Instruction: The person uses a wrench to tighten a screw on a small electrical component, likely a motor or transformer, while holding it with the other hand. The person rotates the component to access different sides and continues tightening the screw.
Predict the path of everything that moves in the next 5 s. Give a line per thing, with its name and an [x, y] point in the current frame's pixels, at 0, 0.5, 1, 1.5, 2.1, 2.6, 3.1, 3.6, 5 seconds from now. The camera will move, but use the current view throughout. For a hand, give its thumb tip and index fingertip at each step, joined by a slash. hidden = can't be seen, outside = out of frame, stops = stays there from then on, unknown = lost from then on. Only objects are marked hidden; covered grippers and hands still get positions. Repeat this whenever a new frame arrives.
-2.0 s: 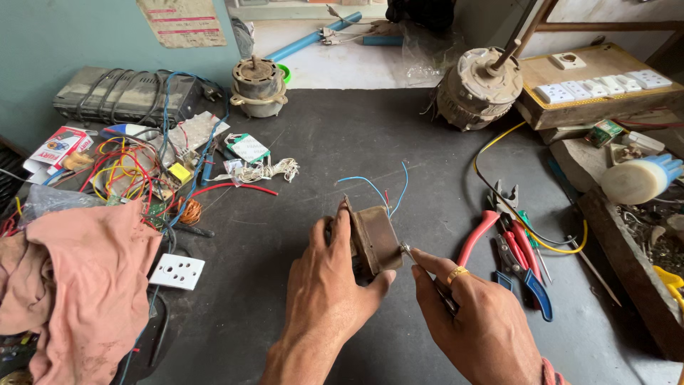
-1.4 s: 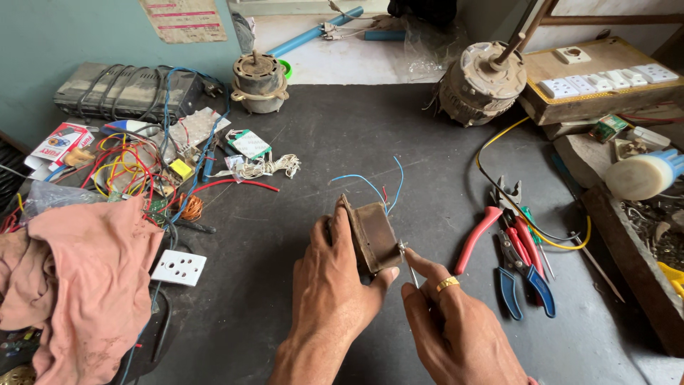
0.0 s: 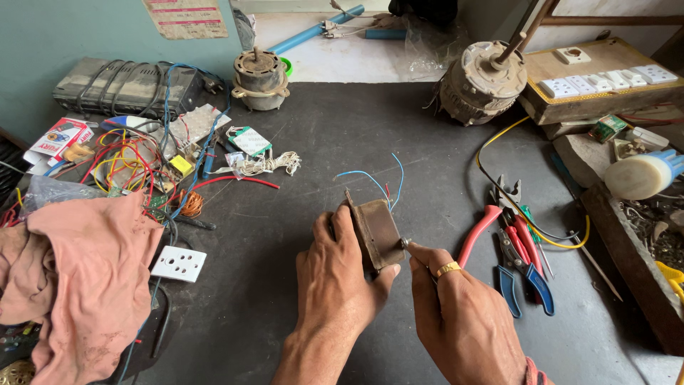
small silver wrench: [417, 259] [427, 286] [417, 259] [409, 249] [397, 310] [435, 252] [442, 240] stops
left hand: [393, 271]/[345, 202] [393, 272]/[345, 207] [387, 275]/[348, 205] [381, 282]/[351, 211] [382, 275]/[350, 205] [382, 273]/[349, 205] [379, 278]/[348, 205] [378, 280]/[348, 208] [379, 283]/[349, 211]
right hand: [416, 270]/[415, 250] [415, 287]/[418, 262] [435, 275]/[421, 271] [425, 252]/[412, 240] [442, 358]/[419, 320] [442, 252]/[431, 244] [404, 254]/[399, 252] [404, 256]/[400, 251] [410, 259]/[406, 254]

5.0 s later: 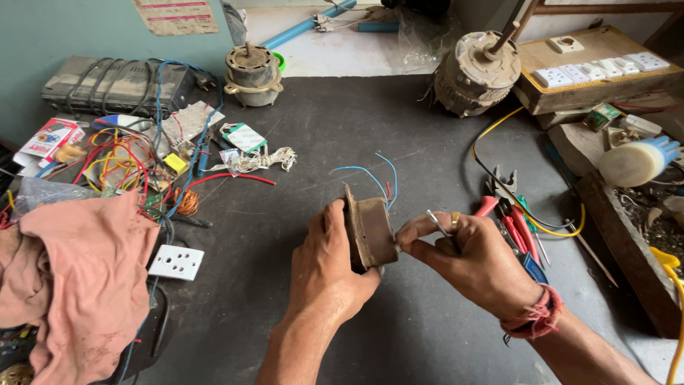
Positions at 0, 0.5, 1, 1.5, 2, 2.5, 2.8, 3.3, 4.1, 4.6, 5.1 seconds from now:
small rusty motor with blue wires: [369, 232] [363, 234] [364, 229] [370, 221] stops
small silver wrench: [442, 230] [434, 234] [439, 230] [439, 225] [444, 218] [449, 211] [451, 213] [447, 214] stops
small metal nut: [398, 246] [398, 243] [398, 240] hidden hidden hidden [404, 226] hidden hidden hidden hidden
left hand: [376, 276]/[344, 205] [379, 272]/[336, 275] [375, 264]/[343, 280] [379, 259]/[344, 263] [378, 251]/[351, 255] [380, 248]/[354, 254] [379, 249]/[354, 253] [378, 251]/[350, 255] [379, 253]/[351, 258] stops
right hand: [406, 251]/[403, 247] [401, 248]/[403, 253] [405, 252]/[403, 246] [401, 231]/[402, 240] [407, 229]/[402, 227] stops

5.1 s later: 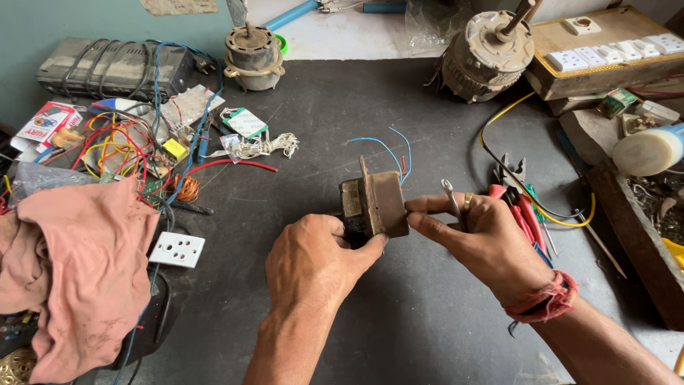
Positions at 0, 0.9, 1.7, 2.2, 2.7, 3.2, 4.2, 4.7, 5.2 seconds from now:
small silver wrench: [455, 206] [460, 205] [459, 204] [461, 204] [463, 205] [473, 202] [455, 219] [438, 231] [434, 218]
left hand: [381, 245]/[352, 253] [385, 243]/[353, 246] [383, 244]/[354, 250] [382, 245]/[353, 249] [339, 224]/[341, 222] [342, 227]/[341, 226] [344, 228]/[343, 223] [340, 229]/[330, 218] [352, 232]/[340, 229]
right hand: [415, 218]/[411, 214] [422, 219]/[417, 222] [420, 220]/[415, 216] [420, 220]/[415, 217] [422, 216]/[419, 215] [427, 223]/[426, 216] [421, 225]/[420, 222] [407, 235]/[407, 230] [446, 245]/[436, 226]

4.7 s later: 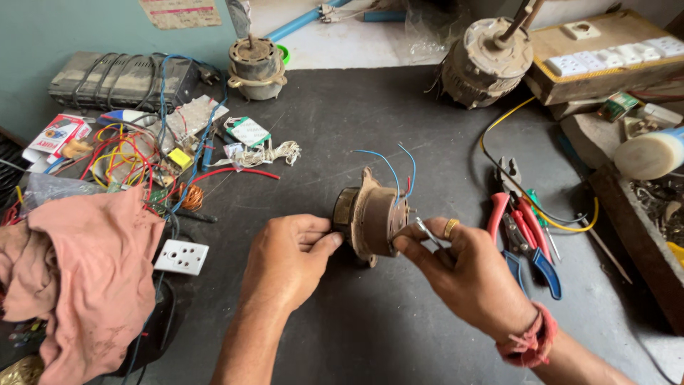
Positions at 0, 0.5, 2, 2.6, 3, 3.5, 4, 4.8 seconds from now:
small rusty motor with blue wires: [371, 219] [376, 218] [379, 220] [370, 204] [371, 206] [376, 209] [379, 208] [383, 208]
small silver wrench: [432, 237] [430, 224] [435, 223] [424, 217] [427, 231] [471, 185] [431, 231] [448, 234]
left hand: [337, 236]/[327, 225] [348, 239]/[337, 236] [366, 218]/[311, 208] [371, 212]/[339, 175] [376, 238]/[340, 194] [371, 225]/[354, 218] [367, 226]/[354, 229] [375, 232]/[379, 176]
right hand: [402, 241]/[402, 236] [442, 251]/[432, 231] [406, 226]/[412, 226] [400, 232]/[391, 198] [399, 243]/[404, 210] [484, 204]/[467, 200] [428, 240]/[425, 240] [422, 226]/[435, 240]

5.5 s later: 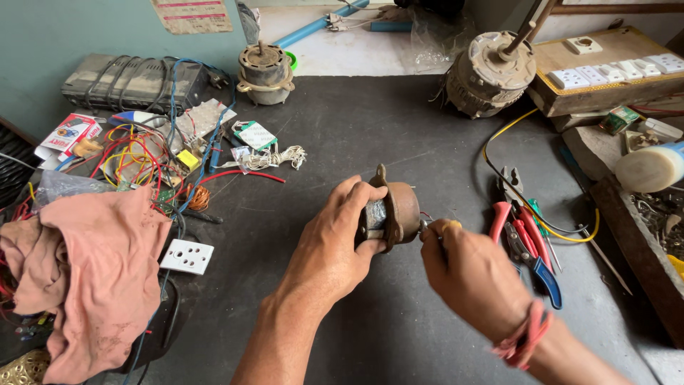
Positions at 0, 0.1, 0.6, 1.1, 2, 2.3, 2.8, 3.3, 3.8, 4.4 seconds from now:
small rusty motor with blue wires: [389, 213] [387, 211] [392, 215] [382, 209] [389, 212] [385, 213] [372, 214] [368, 211] [368, 214] [372, 217]
small silver wrench: [427, 227] [427, 227] [447, 239] [426, 238] [431, 239] [433, 239] [425, 259] [409, 218] [409, 210] [407, 198]
left hand: [378, 247]/[379, 189] [378, 246]/[375, 190] [379, 247]/[382, 192] [375, 243]/[364, 182] [377, 245]/[381, 190] [373, 243]/[373, 187] [360, 247]/[356, 183] [359, 244]/[349, 191] [360, 244]/[349, 194] [361, 249]/[352, 197]
right hand: [427, 237]/[438, 251] [424, 240]/[436, 252] [429, 235]/[448, 253] [420, 243]/[422, 231] [423, 230]/[434, 240] [412, 234]/[424, 245] [416, 246]/[412, 264] [415, 231]/[412, 222] [425, 214]/[415, 199] [434, 210]/[434, 207]

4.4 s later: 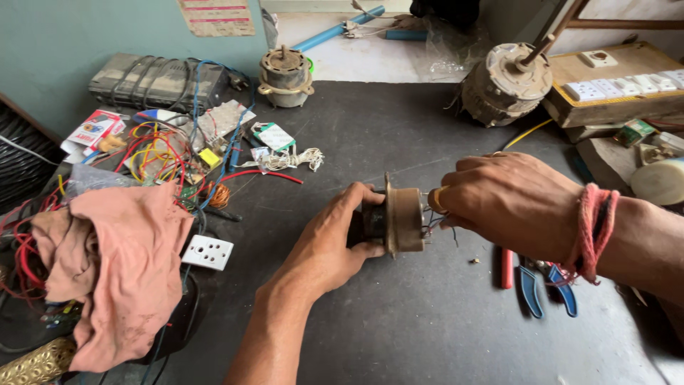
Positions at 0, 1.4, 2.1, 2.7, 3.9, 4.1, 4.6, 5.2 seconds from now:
small silver wrench: [427, 203] [476, 225] [466, 221] [458, 211] [461, 243] [458, 245] [448, 250] [435, 232]
right hand: [455, 216]/[455, 213] [441, 232]/[442, 239] [429, 231]/[434, 244] [467, 230]/[458, 226] [435, 232]/[441, 238] [431, 232]/[441, 239] [435, 258]/[438, 241] [436, 274]/[437, 239]

